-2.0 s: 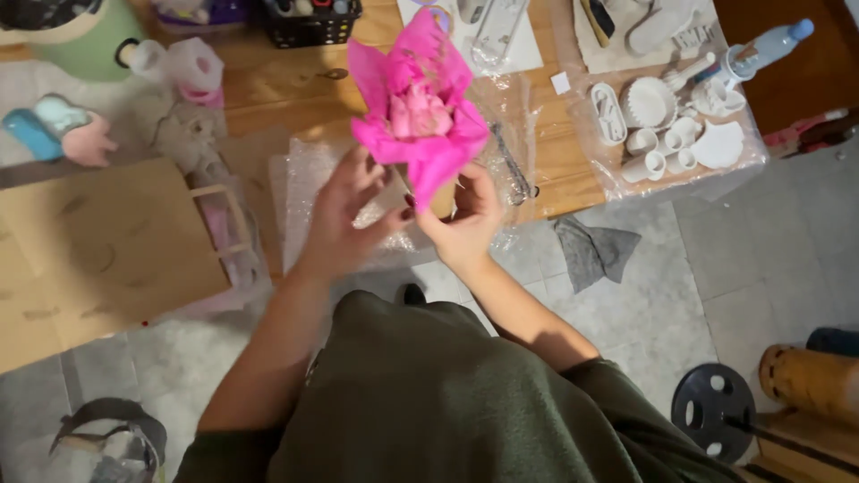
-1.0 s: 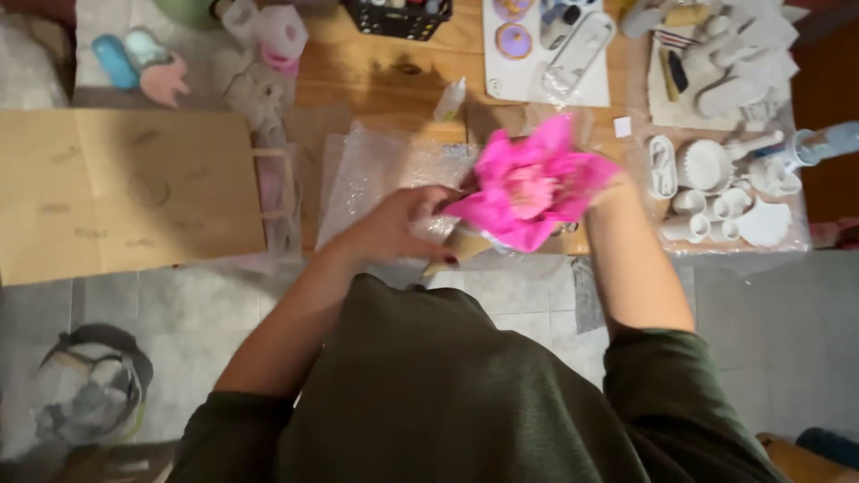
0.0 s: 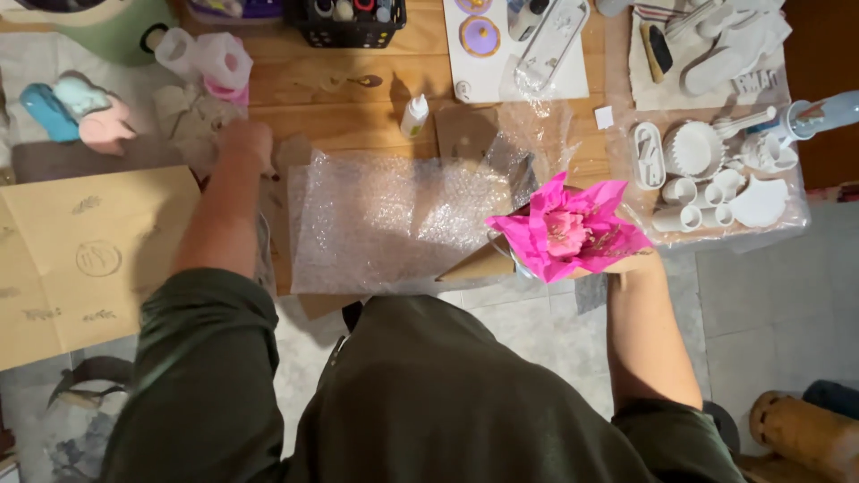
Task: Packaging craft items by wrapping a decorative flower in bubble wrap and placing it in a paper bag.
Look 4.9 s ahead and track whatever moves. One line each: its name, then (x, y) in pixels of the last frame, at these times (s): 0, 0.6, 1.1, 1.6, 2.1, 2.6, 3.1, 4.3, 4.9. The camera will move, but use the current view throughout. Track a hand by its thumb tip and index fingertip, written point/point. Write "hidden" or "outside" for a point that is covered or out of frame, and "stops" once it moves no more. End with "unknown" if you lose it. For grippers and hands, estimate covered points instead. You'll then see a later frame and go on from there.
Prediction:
pink flower bouquet in paper cone: (557, 236) (572, 226) (493, 188) (369, 127) (353, 180) (377, 188) (361, 211) (384, 218) (383, 205)
small brown paper bag: (282, 208) (256, 122) (366, 197) (367, 239) (369, 272) (361, 277) (359, 280) (375, 276) (387, 275)
left hand: (264, 169)/(257, 142) (235, 107)/(235, 113) (324, 196)/(345, 175) (337, 266)/(346, 253) (334, 262)/(340, 255) (322, 248)/(319, 245) (326, 243)/(315, 214) (395, 272)/(350, 188) (405, 261)/(346, 191)
right hand: (550, 265)/(531, 202) (567, 257)/(563, 195) unknown

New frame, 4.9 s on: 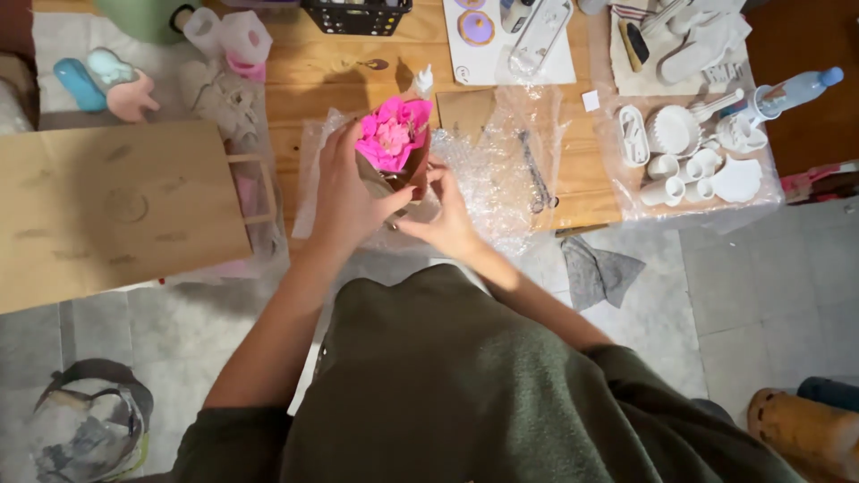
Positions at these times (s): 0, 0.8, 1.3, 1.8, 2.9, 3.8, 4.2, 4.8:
pink flower bouquet in paper cone: (393, 138) (381, 140) (378, 162) (361, 142) (375, 135) (380, 131) (388, 125) hidden
small brown paper bag: (400, 188) (383, 174) (380, 165) (368, 165) (376, 163) stops
left hand: (412, 191)/(361, 119) (359, 170)/(348, 127) (348, 201)/(327, 168) (357, 187)/(330, 105) (338, 169)/(338, 130) (334, 139)/(329, 114) (328, 130)/(338, 121) (346, 139)/(353, 117)
right hand: (397, 217)/(421, 175) (387, 189)/(390, 147) (399, 194)/(393, 140) (405, 173)/(406, 112) (420, 148)/(419, 140) (421, 140)/(427, 134) (420, 136)/(421, 123) (428, 130)/(420, 129)

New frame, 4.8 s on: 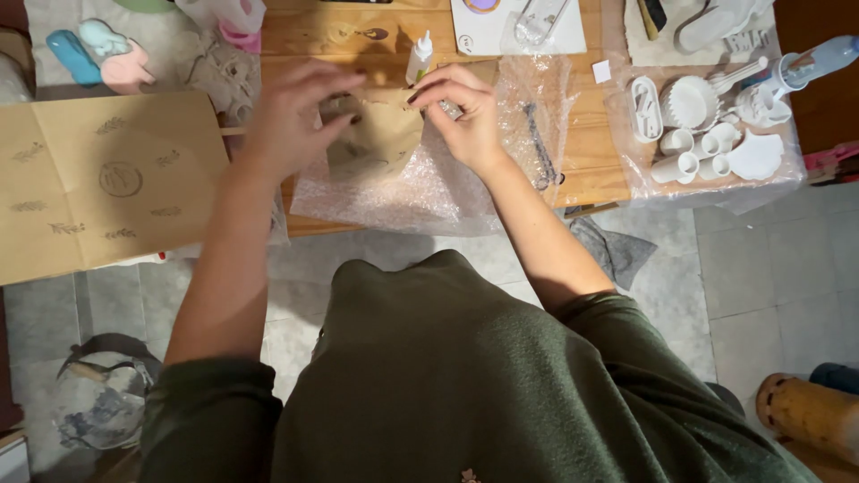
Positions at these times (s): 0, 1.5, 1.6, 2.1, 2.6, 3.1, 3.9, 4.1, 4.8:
small brown paper bag: (374, 134) (372, 136) (372, 134) (369, 135) (368, 135) (379, 115) (358, 164) (352, 150) (369, 162)
bubble wrap sheet: (400, 192) (400, 192) (400, 192) (400, 192) (400, 192) (400, 192) (400, 192) (400, 192) (448, 96)
left hand: (341, 113)/(348, 90) (326, 115)/(344, 105) (318, 122)/(345, 108) (348, 110)/(348, 91) (340, 106)/(343, 98) (353, 73)/(357, 65) (362, 85)/(359, 81) (359, 74)/(357, 70) (362, 84)/(357, 83)
right hand: (427, 104)/(419, 104) (402, 105)/(400, 91) (402, 104)/(401, 90) (397, 108)/(394, 93) (406, 101)/(408, 96) (419, 100)/(410, 2) (375, 209)/(374, 194) (430, 237)/(427, 246) (446, 210)/(457, 203)

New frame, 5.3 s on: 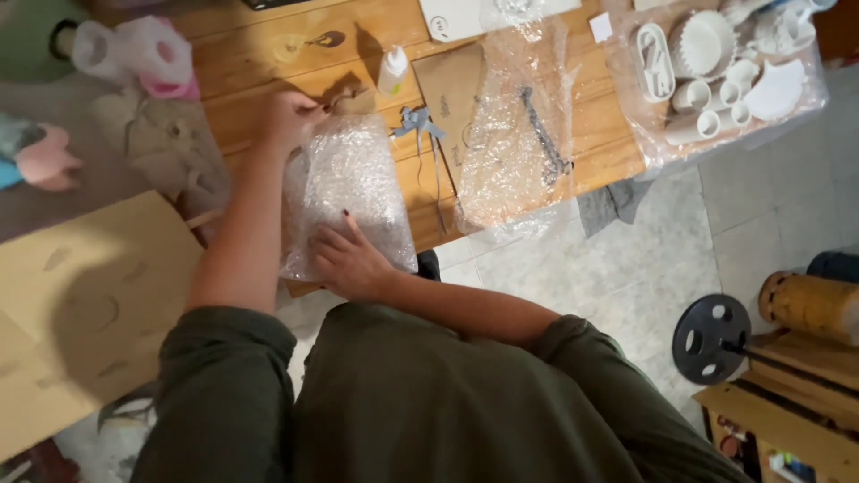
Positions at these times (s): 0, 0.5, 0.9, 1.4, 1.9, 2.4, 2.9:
small brown paper bag: (349, 168) (349, 165) (346, 180) (354, 179) (341, 191) (337, 193) (331, 234)
bubble wrap sheet: (349, 195) (340, 202) (337, 213) (353, 221) (343, 214) (337, 211) (338, 246)
left hand: (325, 112)/(318, 110) (332, 232)/(323, 213) (362, 234)/(309, 211) (384, 250)/(312, 215) (355, 243)/(332, 208) (357, 246)/(291, 219) (346, 355)/(296, 358)
right hand: (327, 285)/(317, 259) (368, 266)/(361, 247) (356, 189)/(360, 162) (382, 198)/(369, 183) (358, 203)/(350, 183) (363, 196)/(375, 158) (375, 263)/(375, 226)

